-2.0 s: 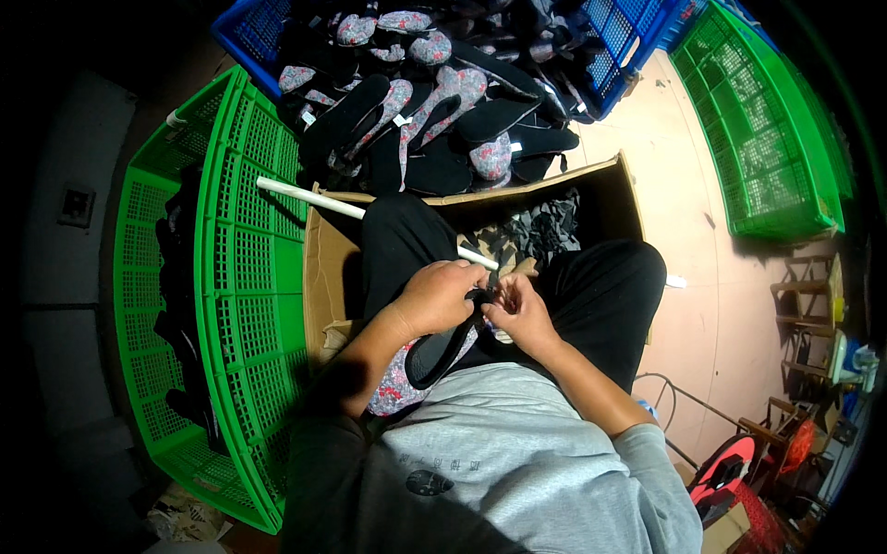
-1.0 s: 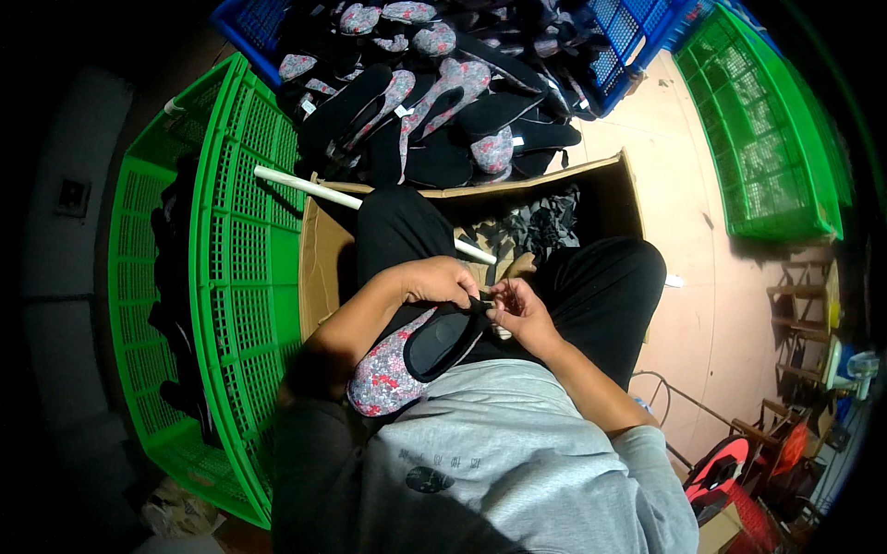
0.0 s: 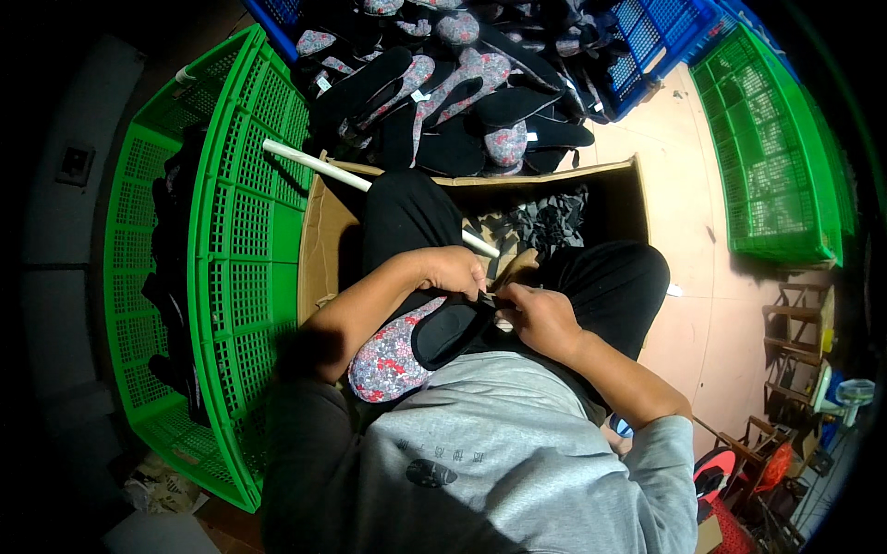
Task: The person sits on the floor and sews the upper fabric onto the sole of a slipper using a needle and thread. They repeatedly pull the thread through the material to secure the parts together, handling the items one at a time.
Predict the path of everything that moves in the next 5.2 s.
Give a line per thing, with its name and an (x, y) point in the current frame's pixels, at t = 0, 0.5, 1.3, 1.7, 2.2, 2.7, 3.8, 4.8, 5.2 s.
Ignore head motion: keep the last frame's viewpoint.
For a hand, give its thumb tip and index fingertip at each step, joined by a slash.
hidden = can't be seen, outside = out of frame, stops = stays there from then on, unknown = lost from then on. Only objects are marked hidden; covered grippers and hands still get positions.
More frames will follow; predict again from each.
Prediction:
floral slipper with black lining: (419, 343) (418, 343) (426, 341) (429, 338) (430, 337) (426, 339) (426, 334) (519, 258) (522, 273)
left hand: (474, 302)/(481, 296) (477, 301)/(482, 295) (487, 271)/(482, 273) (477, 294)/(501, 277) (471, 285)/(476, 277) (470, 283)/(473, 277) (462, 283)/(470, 258) (501, 229)/(518, 174) (508, 224)/(527, 195)
right hand: (504, 313)/(507, 299) (506, 312)/(506, 296) (517, 292)/(517, 291) (507, 299)/(501, 294) (489, 312)/(492, 298) (480, 311)/(488, 298) (494, 292)/(500, 282) (547, 241)/(553, 189) (548, 236)/(554, 203)

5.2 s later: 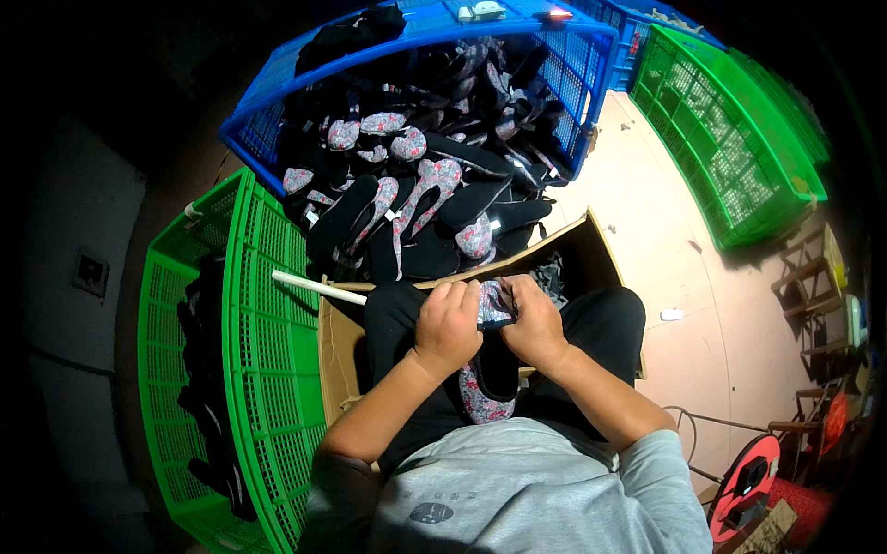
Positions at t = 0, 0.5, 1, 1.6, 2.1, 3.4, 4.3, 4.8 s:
floral slipper with black lining: (491, 346) (497, 364) (501, 374) (505, 384) (462, 329) (450, 377) (453, 378) (459, 384)
left hand: (469, 310)/(477, 283) (473, 345)/(487, 321) (494, 356)/(497, 353) (496, 369)/(516, 365) (425, 344)/(438, 301) (458, 364)/(457, 355) (471, 344)/(467, 343) (479, 345)/(475, 344)
right hand: (507, 310)/(504, 282) (523, 335)/(512, 319) (521, 356)/(516, 354) (511, 361)/(508, 357) (523, 334)/(512, 344) (492, 378)/(488, 360) (514, 342)/(505, 338) (500, 370)/(502, 358)

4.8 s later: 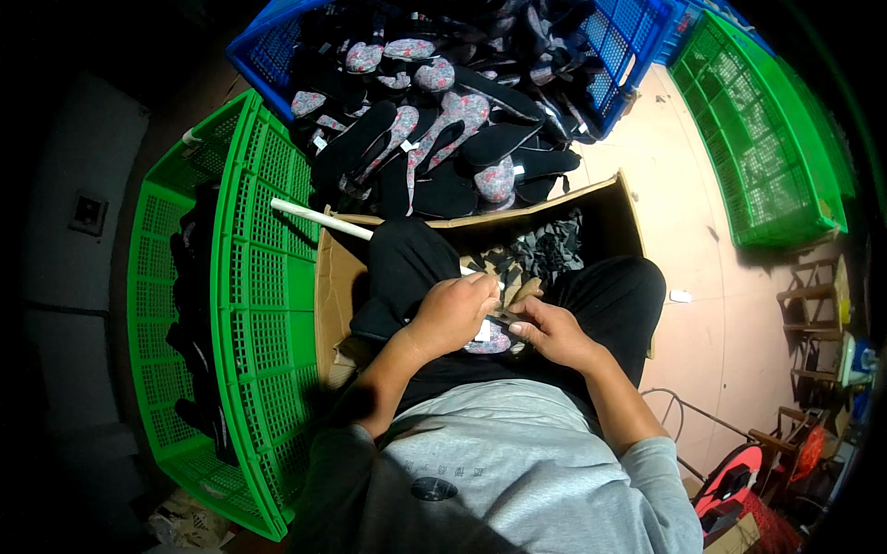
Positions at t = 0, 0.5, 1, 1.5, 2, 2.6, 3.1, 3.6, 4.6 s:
floral slipper with black lining: (468, 339) (470, 339) (467, 328) (454, 333) (427, 289) (458, 302) (526, 276) (516, 312) (470, 322)
small metal thread snips: (507, 317) (506, 317) (525, 321) (522, 315) (541, 302) (555, 294) hidden hidden hidden
left hand: (496, 299)/(491, 297) (498, 300)/(492, 297) (476, 269)/(485, 250) (470, 333)/(479, 286) (434, 267)/(449, 262) (462, 278)/(452, 261) (517, 280)/(511, 253) (497, 297)/(505, 296) (457, 292)/(447, 297)
right hand: (513, 328)/(516, 316) (509, 326)/(516, 317) (509, 339)/(512, 316) (504, 322)/(506, 323) (529, 302)/(522, 314) (543, 293)/(529, 299) (579, 265)/(581, 263) (529, 333)/(539, 310) (470, 300)/(477, 303)

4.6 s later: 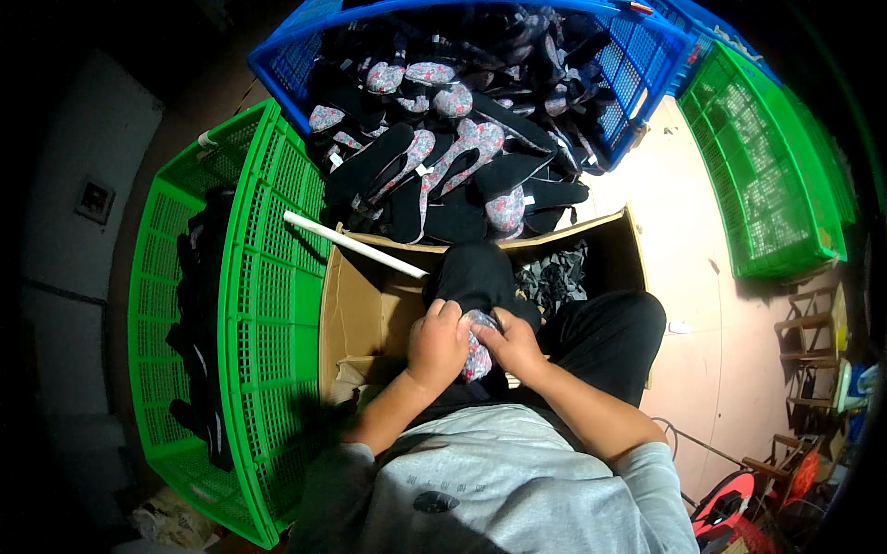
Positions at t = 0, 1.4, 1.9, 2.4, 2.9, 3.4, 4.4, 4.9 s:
floral slipper with black lining: (477, 349) (484, 329) (484, 335) (479, 333) (478, 323) (481, 318) (465, 340) (469, 345)
small metal thread snips: hidden (523, 303) (526, 315) (523, 332) (513, 327) (510, 329) (505, 333) (502, 332)
left hand: (466, 319)/(456, 324) (467, 343)/(463, 334) (471, 353)/(462, 347) (446, 342)/(436, 338) (441, 322)/(439, 320) (471, 344)/(468, 335) (438, 321)/(444, 310) (467, 350)/(470, 326)
right hand: (477, 328)/(484, 331) (499, 295)/(496, 305) (504, 310)/(506, 312) (494, 330)/(495, 325) (476, 325)/(479, 317) (476, 327)/(481, 318) (482, 342)/(495, 334) (483, 342)/(493, 335)

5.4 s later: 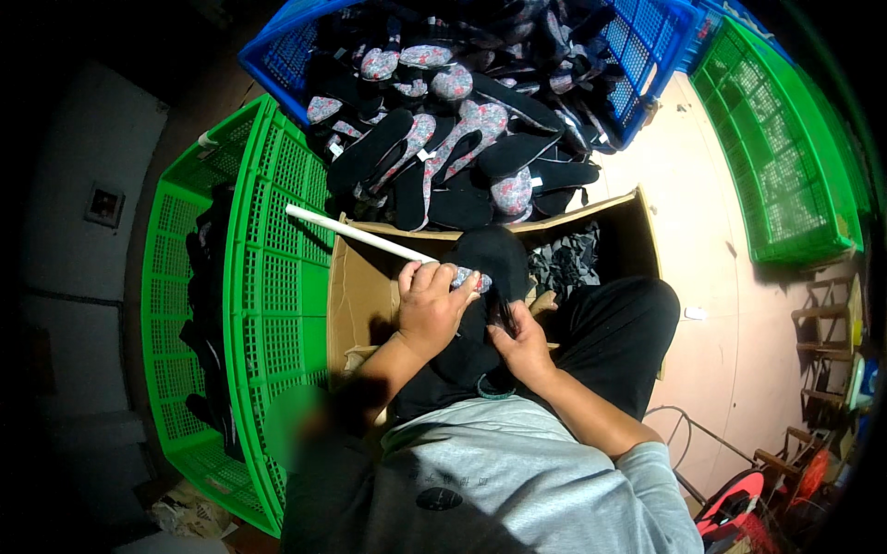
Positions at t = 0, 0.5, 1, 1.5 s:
floral slipper with black lining: (471, 325) (471, 306) (473, 304) (479, 305)
small metal thread snips: (506, 317) (503, 308) (501, 310) (526, 314)
left hand: (473, 297)/(476, 278) (471, 253)/(465, 254) (461, 255)/(458, 245) (430, 278)/(430, 255)

